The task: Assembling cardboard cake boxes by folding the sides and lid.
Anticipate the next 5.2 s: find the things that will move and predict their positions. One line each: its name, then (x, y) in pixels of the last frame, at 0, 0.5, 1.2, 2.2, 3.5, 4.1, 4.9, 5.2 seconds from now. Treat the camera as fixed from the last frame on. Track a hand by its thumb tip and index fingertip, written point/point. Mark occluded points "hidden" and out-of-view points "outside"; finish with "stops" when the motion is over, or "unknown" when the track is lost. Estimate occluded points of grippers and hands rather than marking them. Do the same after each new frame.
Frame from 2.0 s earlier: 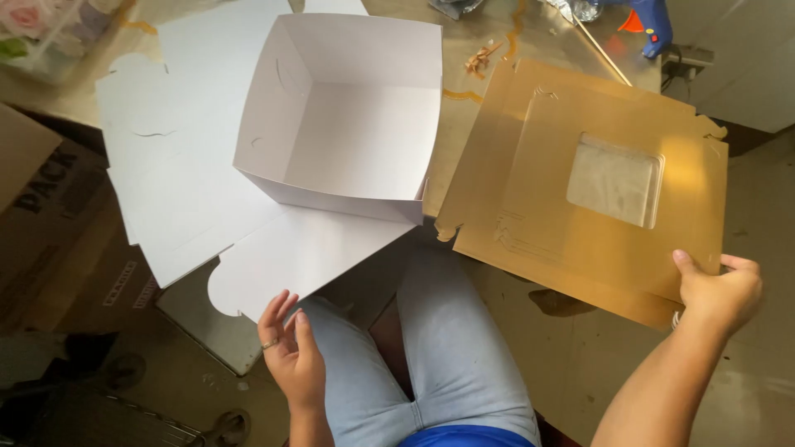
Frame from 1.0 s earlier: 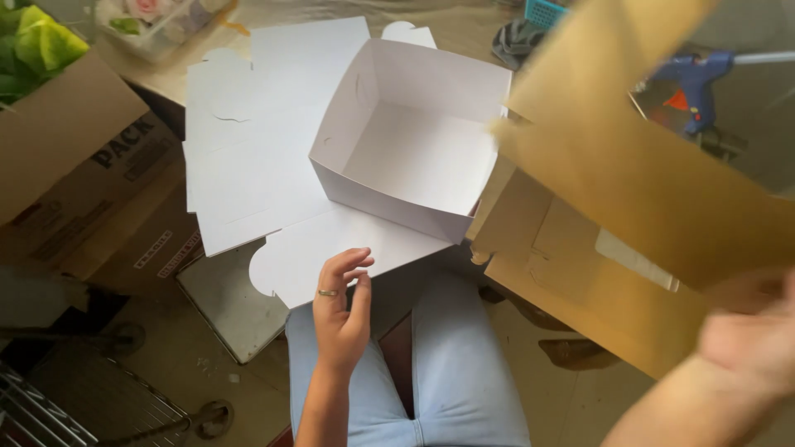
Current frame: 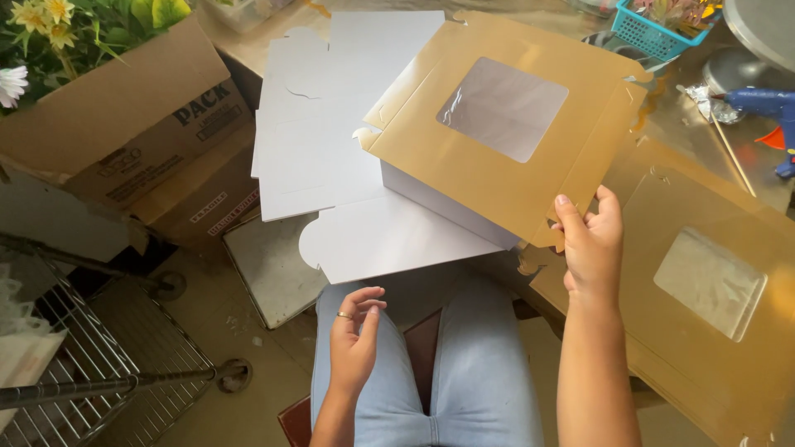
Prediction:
gold and white windowed cake box lid: (503, 112) (495, 107) (622, 132) (639, 244) (689, 244) (671, 251) (664, 247) (671, 246)
left hand: (376, 310)/(380, 293) (378, 307)/(382, 291) (401, 284)/(389, 248) (515, 320)/(518, 301) (652, 316)/(689, 309) (595, 294)/(613, 288) (600, 299)/(600, 299) (642, 293)/(625, 278)
right hand: (563, 198)/(579, 184) (553, 192)/(574, 165) (690, 277)/(689, 263) (523, 323)/(589, 254) (755, 354)/outside (662, 342)/(667, 318) (649, 329)/(645, 326) (651, 304)/(661, 314)

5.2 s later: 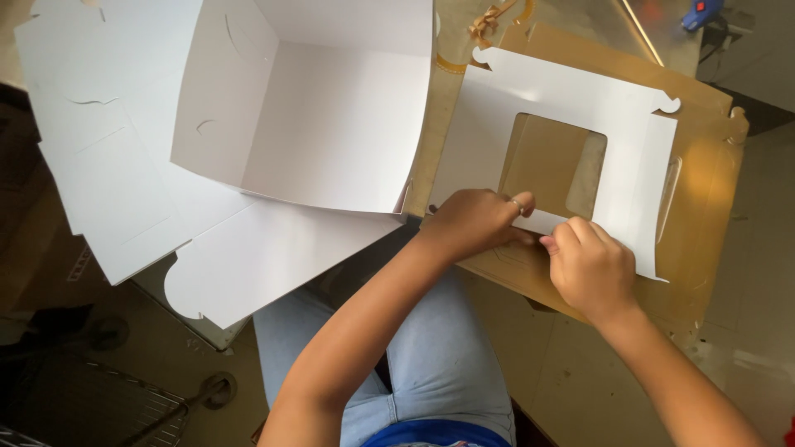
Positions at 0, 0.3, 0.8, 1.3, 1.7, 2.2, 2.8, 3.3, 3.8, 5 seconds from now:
gold and white windowed cake box lid: (553, 166) (553, 165) (551, 151) (550, 157) (561, 174) (576, 198) (575, 177) (571, 175) (573, 172) (556, 160)
left hand: (532, 234)/(515, 218) (542, 221)/(515, 207) (530, 205)/(533, 161) (525, 195)/(531, 148) (502, 188)/(476, 147) (450, 270)/(480, 234) (511, 291)/(536, 247) (556, 264)/(546, 253) (522, 239)/(514, 232) (523, 230)/(538, 187)
right hand: (547, 238)/(559, 247) (541, 224)/(554, 230) (521, 214)/(542, 165) (517, 214)/(544, 162) (528, 244)/(540, 217) (614, 294)/(599, 296) (668, 270)/(660, 264) (571, 283)/(573, 266) (569, 272)/(567, 270) (511, 240)/(560, 191)

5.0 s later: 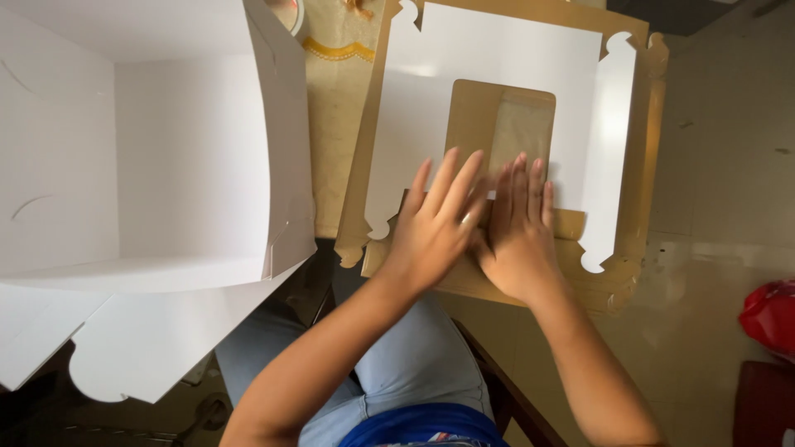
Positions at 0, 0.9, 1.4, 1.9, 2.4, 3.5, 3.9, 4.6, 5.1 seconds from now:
gold and white windowed cake box lid: (501, 137) (501, 139) (494, 142) (479, 178) (467, 189) (510, 148) (511, 146) (495, 134) (494, 130)
left hand: (476, 224)/(482, 177) (466, 268)/(476, 219) (485, 269)/(484, 220) (423, 305)/(432, 259) (442, 295)/(470, 264) (463, 258)/(463, 236) (479, 220)/(464, 215) (512, 278)/(489, 216) (493, 256)/(486, 213)
right hand: (469, 229)/(512, 167) (473, 290)/(490, 218) (493, 212)/(500, 190) (529, 284)/(521, 288) (509, 344)/(511, 298) (553, 257)/(542, 245) (547, 232)/(538, 224) (499, 200)/(529, 143) (486, 207)/(527, 139)

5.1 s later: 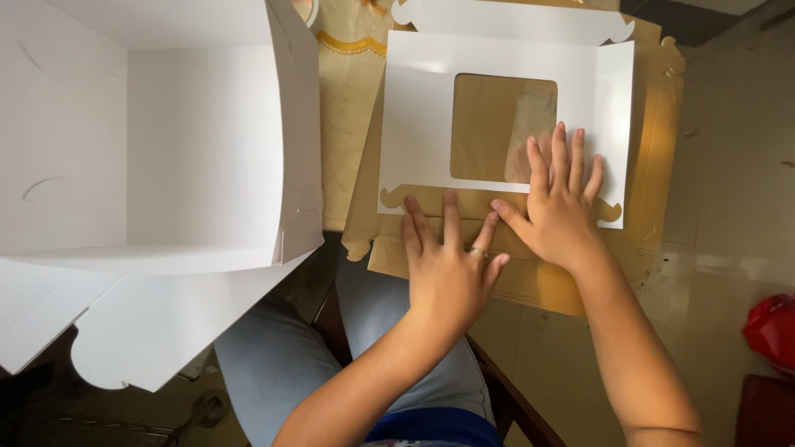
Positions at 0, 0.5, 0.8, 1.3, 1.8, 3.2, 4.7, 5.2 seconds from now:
gold and white windowed cake box lid: (504, 129) (508, 131) (526, 157) (555, 166) (554, 161) (548, 149) (550, 147) (555, 150)
left hand: (502, 257)/(495, 213) (486, 245)/(469, 204) (480, 280)/(470, 225) (459, 302)/(479, 251) (476, 287)/(496, 249) (500, 244)/(481, 232) (530, 282)/(535, 231) (426, 266)/(468, 231)
right hand: (494, 208)/(538, 139) (493, 200)/(520, 147) (492, 226)/(493, 188) (639, 258)/(610, 238) (506, 312)/(523, 243) (562, 250)/(562, 245) (524, 261)/(541, 184) (505, 251)/(530, 206)

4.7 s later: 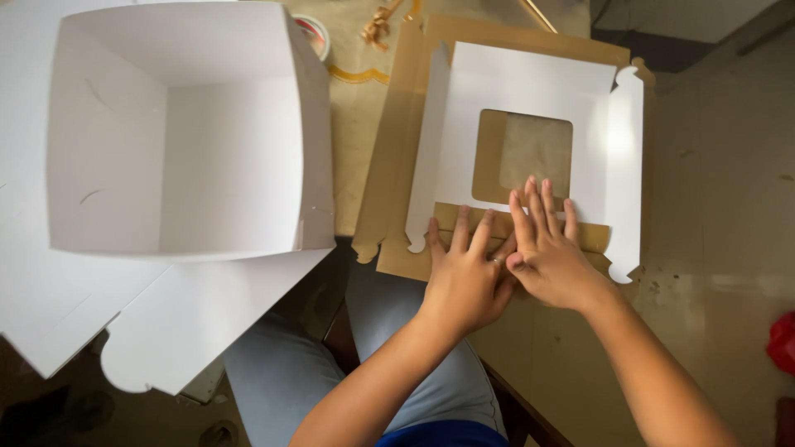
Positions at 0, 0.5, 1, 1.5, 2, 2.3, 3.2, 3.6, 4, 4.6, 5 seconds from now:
gold and white windowed cake box lid: (522, 159) (525, 162) (494, 174) (485, 180) (456, 192) (471, 187) (465, 181) (481, 165) (478, 163) stops
left hand: (511, 279)/(513, 233) (416, 263)/(451, 229) (441, 267)/(439, 247) (437, 257)/(441, 241) (430, 279)/(428, 259) (427, 265)/(420, 248) (417, 259)/(419, 249) (412, 234)/(419, 233) (414, 230)/(419, 230) (412, 227)/(415, 227) (406, 240)/(408, 234)
right hand: (505, 259)/(518, 192) (488, 252)/(507, 210) (489, 253)/(496, 240) (466, 253)/(465, 241) (463, 257)/(458, 241) (463, 254)/(461, 237) (455, 246)/(449, 237) (445, 231)/(440, 226) (449, 234)/(440, 229) (433, 242)/(436, 232) (437, 237)/(439, 232)

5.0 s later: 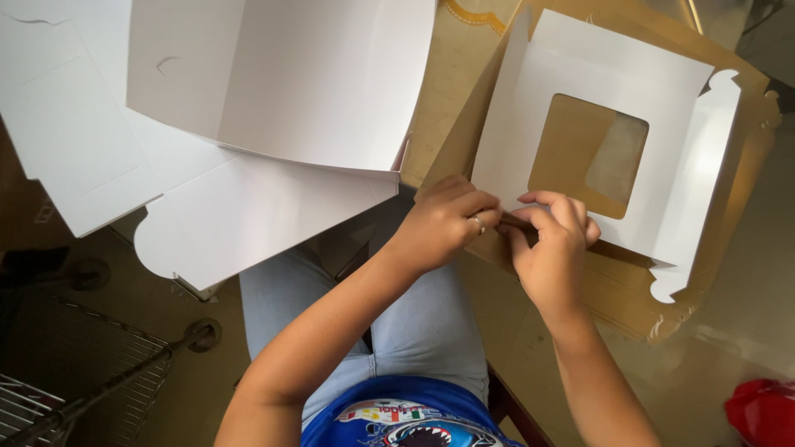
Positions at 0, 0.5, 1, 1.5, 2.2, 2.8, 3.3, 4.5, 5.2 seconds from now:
gold and white windowed cake box lid: (588, 156) (583, 154) (591, 153) (585, 146) (571, 140) (572, 138) (574, 145) (565, 113) (551, 108)
left hand: (486, 220)/(490, 214) (483, 207)/(516, 189) (494, 212)/(519, 205) (482, 218)/(488, 212) (481, 215)/(454, 152) (464, 210)/(470, 187) (463, 246)/(445, 197) (567, 223)/(557, 216) (561, 198)/(553, 197)
right hand: (506, 225)/(511, 220) (513, 227)/(515, 220) (516, 223)/(524, 217) (515, 226)/(518, 217) (502, 220)/(496, 212) (499, 207)/(492, 208) (527, 239)/(546, 208) (587, 246)/(599, 245) (575, 223)/(583, 228)

